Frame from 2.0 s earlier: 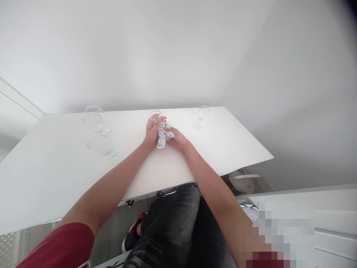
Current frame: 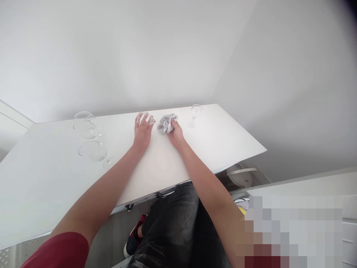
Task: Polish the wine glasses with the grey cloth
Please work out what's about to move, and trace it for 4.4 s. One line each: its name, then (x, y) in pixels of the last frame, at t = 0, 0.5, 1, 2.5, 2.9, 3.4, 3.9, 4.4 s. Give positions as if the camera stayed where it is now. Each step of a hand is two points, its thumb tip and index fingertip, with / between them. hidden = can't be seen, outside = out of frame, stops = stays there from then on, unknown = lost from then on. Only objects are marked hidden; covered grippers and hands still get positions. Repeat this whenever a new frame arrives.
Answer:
grey cloth: (167, 123) (169, 123) (162, 133) (166, 128) (168, 130) (165, 128) (163, 131) (164, 131)
small wine glass: (147, 121) (151, 123) (150, 122) (163, 130) (166, 130) (165, 130) (163, 129) (162, 130)
left hand: (146, 119)/(144, 115) (153, 121)/(149, 116) (150, 118)/(153, 116) (161, 123)/(162, 122) (164, 124)/(164, 126) (161, 122)/(162, 121) (158, 121)/(159, 117) (159, 123)/(162, 119)
right hand: (170, 117)/(169, 118) (166, 120)/(169, 121) (164, 119)/(160, 127) (173, 114)/(165, 119) (175, 114)/(166, 121) (165, 117)/(163, 119) (170, 115)/(163, 121) (168, 115)/(163, 122)

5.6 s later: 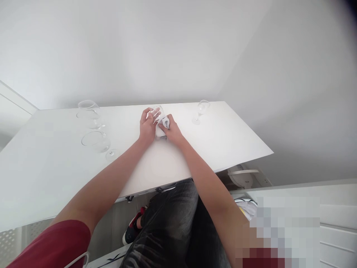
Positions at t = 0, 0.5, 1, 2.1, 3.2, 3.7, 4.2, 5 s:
grey cloth: (162, 126) (161, 126) (168, 131) (173, 127) (169, 121) (173, 119) (169, 120) (170, 129)
left hand: (151, 110)/(152, 111) (153, 111)/(152, 111) (152, 110)/(157, 109) (157, 114)/(152, 114) (153, 112)/(147, 112) (162, 118)/(154, 113) (158, 114)/(152, 116) (157, 117)/(153, 120)
right hand: (157, 125)/(163, 122) (157, 124)/(164, 124) (163, 118)/(166, 122) (176, 111)/(171, 117) (178, 111)/(173, 109) (173, 118)/(175, 109) (175, 112)/(173, 112) (174, 116)/(172, 120)

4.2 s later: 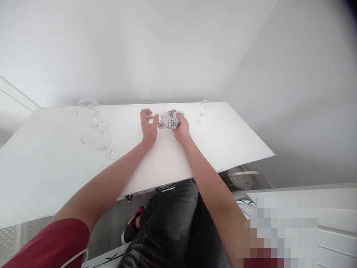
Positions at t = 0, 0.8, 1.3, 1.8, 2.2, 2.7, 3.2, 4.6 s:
grey cloth: (170, 120) (171, 128) (175, 129) (176, 129) (176, 129) (180, 127) (168, 123) (175, 129)
small wine glass: (157, 119) (159, 123) (161, 122) (162, 122) (162, 126) (160, 119) (156, 117) (187, 111)
left hand: (160, 114)/(154, 115) (159, 116)/(155, 119) (159, 117)/(156, 120) (159, 116)/(156, 119) (159, 117)/(157, 121) (154, 113)/(154, 119) (155, 111)/(149, 113) (167, 117)/(164, 120)
right hand: (177, 112)/(174, 111) (176, 116)/(174, 120) (177, 118)/(179, 123) (178, 115)/(178, 122) (177, 109)/(177, 121) (184, 107)/(180, 116) (168, 128)/(166, 114) (177, 120)/(178, 119)

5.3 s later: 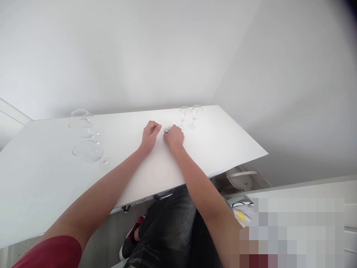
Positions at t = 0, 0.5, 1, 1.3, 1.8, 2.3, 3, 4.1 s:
grey cloth: (167, 131) (169, 130) (169, 130) (168, 129) (163, 130) (154, 131) (167, 130) (158, 128)
large wine glass: (90, 153) (90, 153) (90, 153) (90, 153) (90, 153) (141, 114) (148, 120) (148, 122)

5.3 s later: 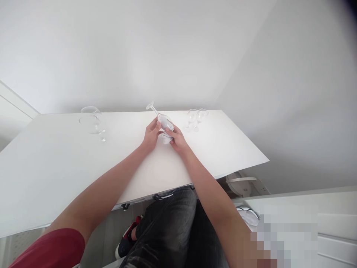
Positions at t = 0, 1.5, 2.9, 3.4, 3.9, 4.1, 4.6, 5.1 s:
grey cloth: (166, 129) (166, 127) (180, 128) (179, 118) (169, 117) (176, 120) (173, 127) (178, 117)
large wine glass: (162, 121) (164, 120) (172, 128) (175, 122) (171, 123) (172, 122) (173, 126) (174, 124)
left hand: (161, 121)/(164, 118) (160, 121)/(166, 117) (165, 122)/(173, 137) (171, 131)/(173, 134) (169, 127)/(168, 134) (168, 125)/(170, 132) (170, 129)/(167, 140) (172, 130)/(167, 140)
right hand: (166, 128)/(164, 123) (163, 130)/(164, 119) (183, 121)/(181, 123) (178, 124)/(176, 113) (171, 126)/(168, 116) (176, 121)/(175, 117) (183, 118)/(169, 121) (180, 122)/(176, 116)

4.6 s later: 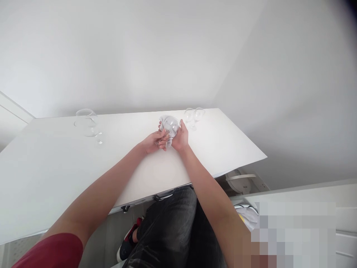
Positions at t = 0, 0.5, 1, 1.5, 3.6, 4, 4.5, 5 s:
grey cloth: (170, 127) (174, 117) (168, 126) (173, 130) (165, 134) (161, 140) stops
large wine glass: (170, 127) (171, 124) (169, 129) (174, 129) (161, 123) (159, 125) stops
left hand: (167, 129)/(164, 141) (169, 130)/(164, 140) (165, 137)/(162, 141) (172, 134)/(166, 143) (161, 123)/(167, 124) (159, 123)/(159, 116) (155, 122)/(158, 116) (155, 122)/(157, 116)
right hand: (180, 118)/(165, 122) (176, 122)/(172, 116) (166, 128)/(162, 127) (177, 121)/(170, 124) (165, 124)/(166, 132) (159, 129)/(158, 134) stops

